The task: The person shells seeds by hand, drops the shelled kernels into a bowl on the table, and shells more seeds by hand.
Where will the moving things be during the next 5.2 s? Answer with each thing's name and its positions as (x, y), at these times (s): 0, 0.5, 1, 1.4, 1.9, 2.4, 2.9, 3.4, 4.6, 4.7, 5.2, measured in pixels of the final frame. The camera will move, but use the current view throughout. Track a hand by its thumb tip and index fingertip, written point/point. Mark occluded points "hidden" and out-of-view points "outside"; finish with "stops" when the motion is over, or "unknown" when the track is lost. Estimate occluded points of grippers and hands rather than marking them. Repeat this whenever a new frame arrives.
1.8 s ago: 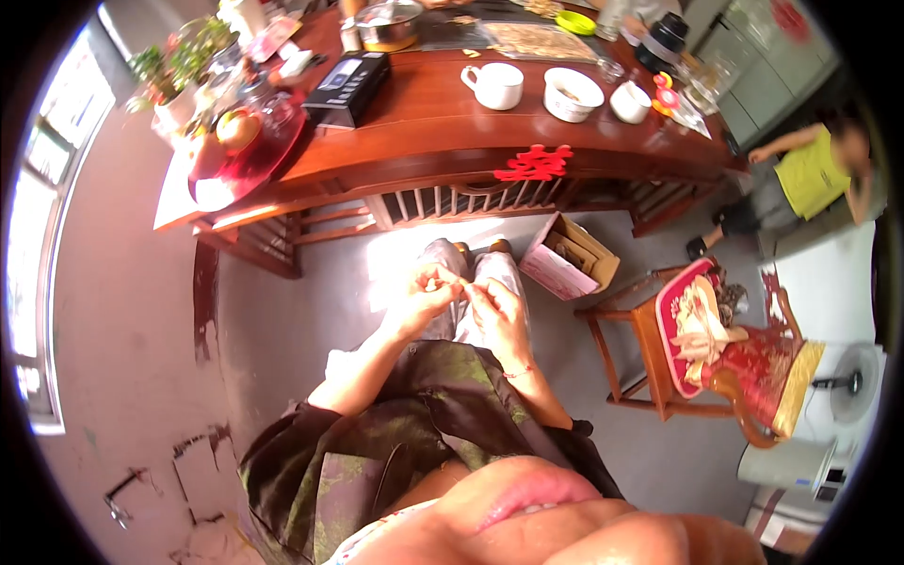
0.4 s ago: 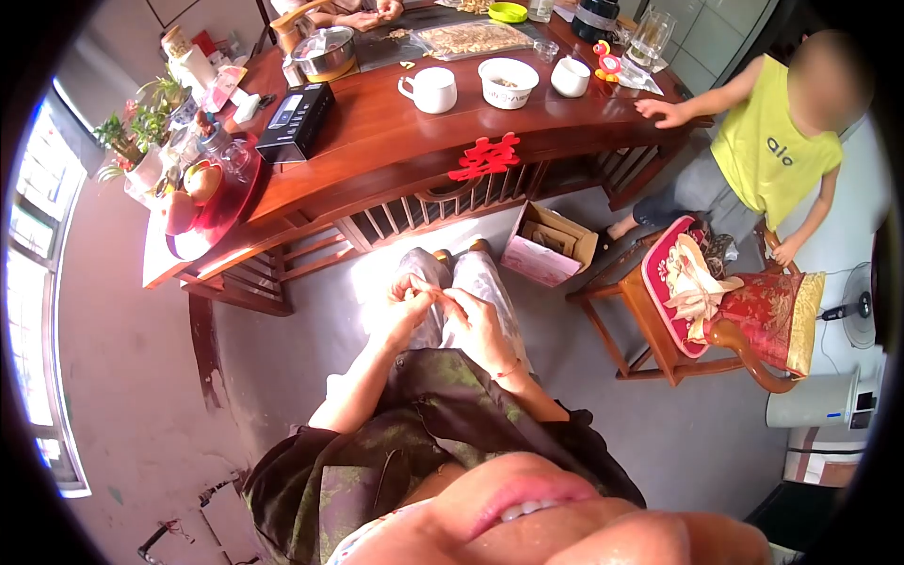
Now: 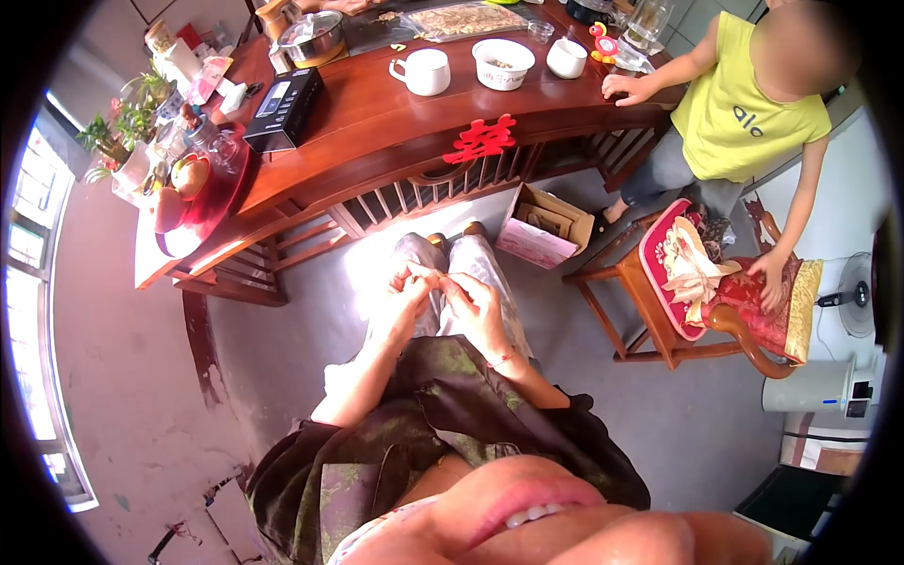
handful of seeds: (411, 281) (408, 282) (407, 281) (402, 282) (396, 285) (393, 273) (421, 255) (410, 278) (437, 286) stops
left hand: (429, 279)/(429, 281) (431, 279)/(434, 278) (427, 278)/(428, 280) (423, 278)/(425, 280) (420, 283)/(420, 280) (409, 267)/(413, 268) (413, 243)/(411, 257) (434, 272)/(431, 274) (456, 283)/(451, 279) (457, 279)/(452, 278) (457, 273)/(455, 276)
right hand: (446, 284)/(443, 284) (445, 286)/(443, 284) (444, 287)/(443, 284) (438, 287)/(438, 287) (434, 285)/(433, 292) (428, 277)/(427, 278) (439, 261)/(428, 272) (452, 262)/(436, 275) (450, 265)/(429, 268) (449, 262)/(431, 266) (432, 265)/(421, 276)

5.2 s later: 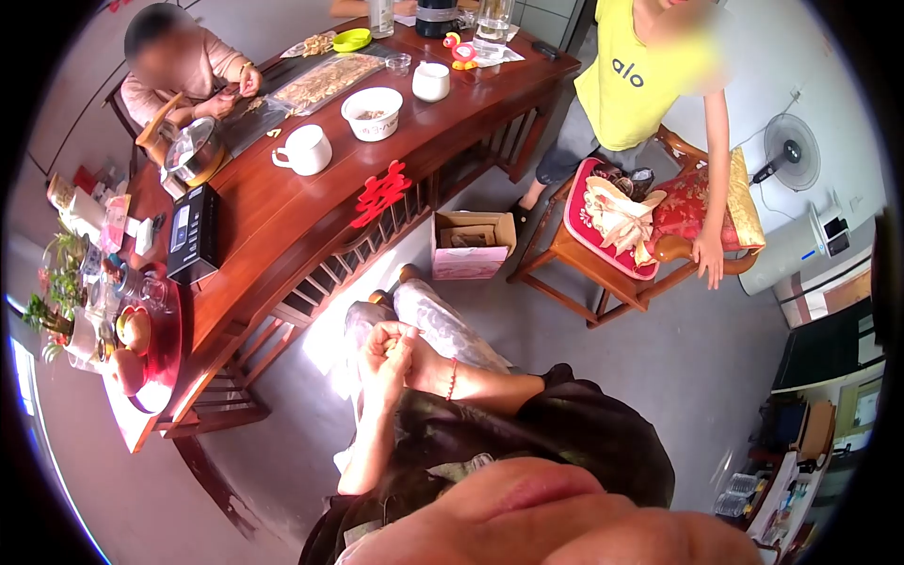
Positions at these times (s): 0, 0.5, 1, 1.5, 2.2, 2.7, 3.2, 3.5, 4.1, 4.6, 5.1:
handful of seeds: (391, 345) (334, 355) (328, 354) (341, 356) (346, 353) (340, 343) (348, 355) (349, 352) stops
left hand: (406, 331)/(405, 334) (346, 341)/(349, 341) (345, 339)/(349, 340) (358, 337)/(358, 342) (339, 328)/(349, 328) (326, 328)/(331, 329) (329, 332)/(332, 332) (332, 332)/(336, 331) (343, 330)/(350, 325) (353, 331)/(360, 330) (368, 334)/(368, 328)
right hand: (381, 332)/(376, 346) (651, 121)/(629, 165) (380, 315)/(386, 339) (377, 333)/(375, 340) (379, 321)/(372, 332) (375, 339)/(369, 341) (367, 358)/(365, 348) (365, 357)/(360, 348) (372, 345)/(370, 337) (390, 312)/(388, 315) (386, 325)/(384, 329)

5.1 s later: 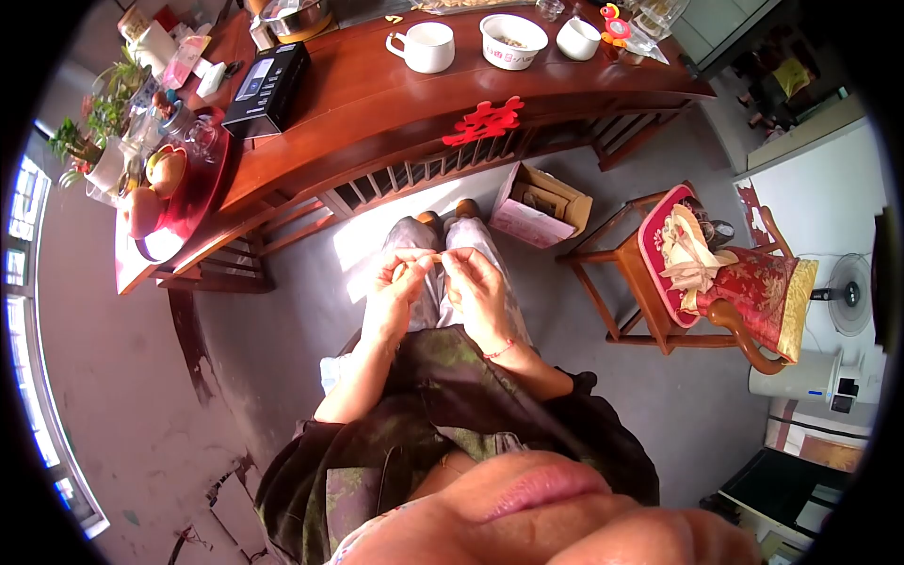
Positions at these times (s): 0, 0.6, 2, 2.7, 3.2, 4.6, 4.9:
left hand: (425, 263)/(427, 256) (422, 273)/(421, 267) (421, 278)/(417, 277) (418, 267)/(418, 269) (424, 273)/(427, 270) (420, 276)/(419, 275) (422, 275)/(419, 274)
right hand: (449, 261)/(444, 264) (439, 271)/(437, 278) (437, 280)/(433, 290) (435, 277)/(431, 274) (437, 280)/(433, 283) stops

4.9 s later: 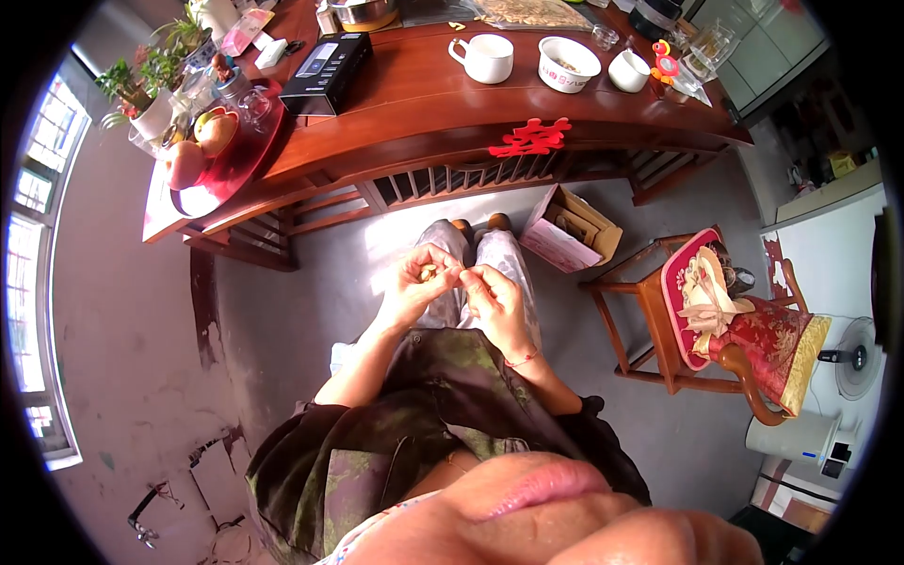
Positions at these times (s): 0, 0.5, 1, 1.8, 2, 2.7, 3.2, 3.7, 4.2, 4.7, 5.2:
handful of seeds: (428, 273) (430, 269) (428, 274) (450, 274) (445, 267) (414, 263) (419, 259) (432, 265) (433, 272) (401, 270) (379, 260)
left hand: (456, 271)/(453, 270) (452, 268)/(452, 266) (441, 251)/(442, 259) (472, 274)/(472, 277) (468, 266)/(469, 268) (415, 238)/(417, 247) (416, 237)/(422, 242) (429, 244)/(439, 242) (444, 252)/(453, 248) (429, 264)/(430, 262) (407, 252)/(408, 252)
right hand: (465, 278)/(460, 286) (465, 275)/(458, 285) (479, 273)/(471, 283) (483, 263)/(477, 268) (484, 263)/(476, 266) (472, 270)/(459, 269) (433, 287)/(435, 274) (442, 283)/(443, 275) (490, 255)/(482, 255) (442, 272)/(440, 276) (420, 256)/(420, 260)

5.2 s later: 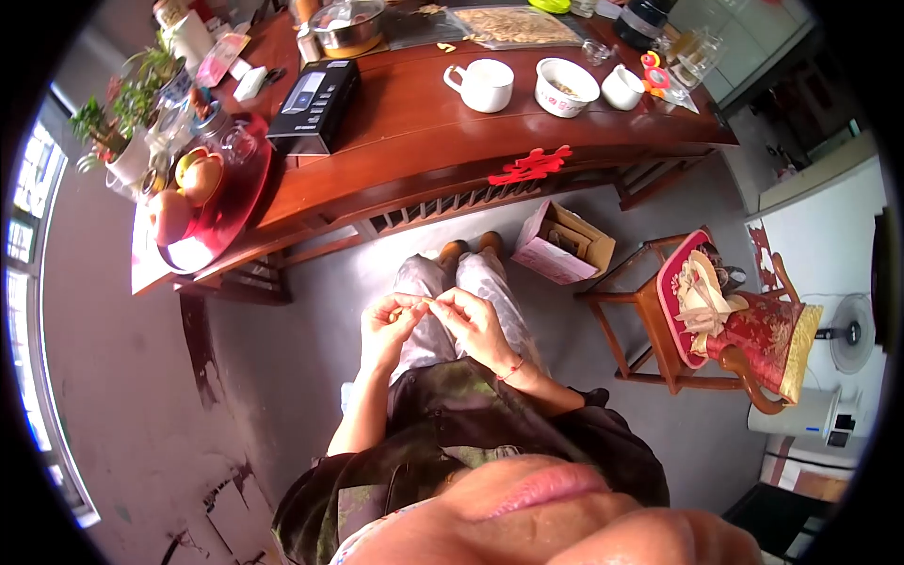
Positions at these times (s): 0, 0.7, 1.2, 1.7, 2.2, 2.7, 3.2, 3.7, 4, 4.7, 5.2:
handful of seeds: (395, 314) (448, 313) (442, 323) (414, 315) (410, 321) (420, 327) (426, 326) (440, 330) (438, 329) (442, 339) (428, 326)
left hand: (424, 304)/(424, 303) (461, 311)/(463, 306) (454, 321)/(451, 319) (435, 310)/(435, 310) (440, 318)/(440, 314) (448, 324)/(445, 319) (452, 325)/(448, 324) (452, 315)/(452, 319) (445, 313)/(448, 317) (456, 321)/(456, 328) (422, 303)/(432, 298)
right hand: (437, 307)/(437, 309) (480, 319)/(475, 318) (478, 332)/(472, 337) (449, 317)/(446, 315) (450, 320)/(446, 324) (463, 320)/(456, 327) (469, 321)/(463, 333) (475, 322)/(466, 327) (474, 324)/(465, 330) (492, 321)/(488, 326) (492, 315)/(489, 320)

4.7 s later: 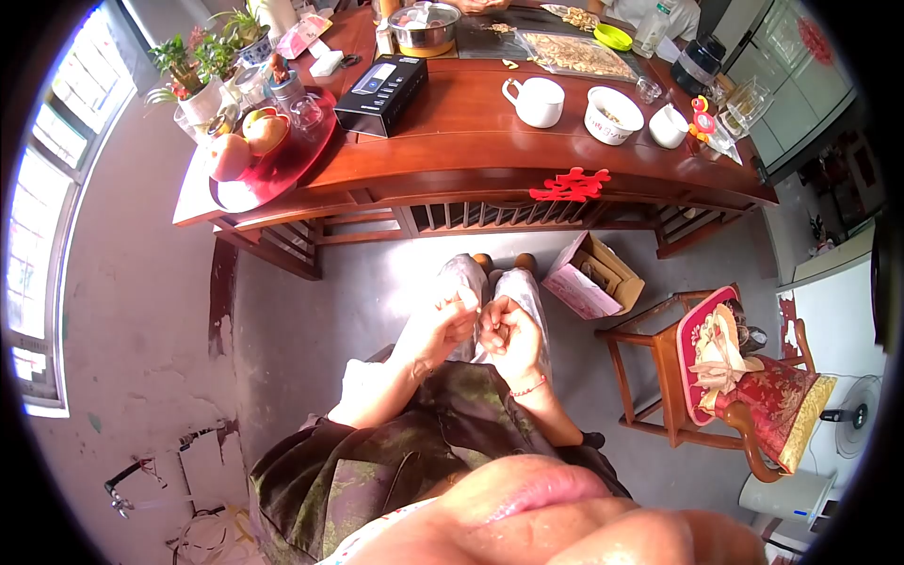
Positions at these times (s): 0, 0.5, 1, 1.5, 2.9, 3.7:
handful of seeds: (453, 318) (444, 306) (451, 297) (459, 302) (437, 301) (447, 307)
left hand: (470, 303)/(470, 310) (443, 283)/(453, 280) (438, 278)/(452, 278) (448, 282)/(466, 288) (468, 302)/(463, 306) (473, 309)/(472, 310)
right hand: (506, 314)/(500, 318) (506, 308)/(503, 312) (451, 322)/(451, 307) (454, 325)/(456, 317) (484, 313)/(473, 322) (489, 313)/(487, 321)

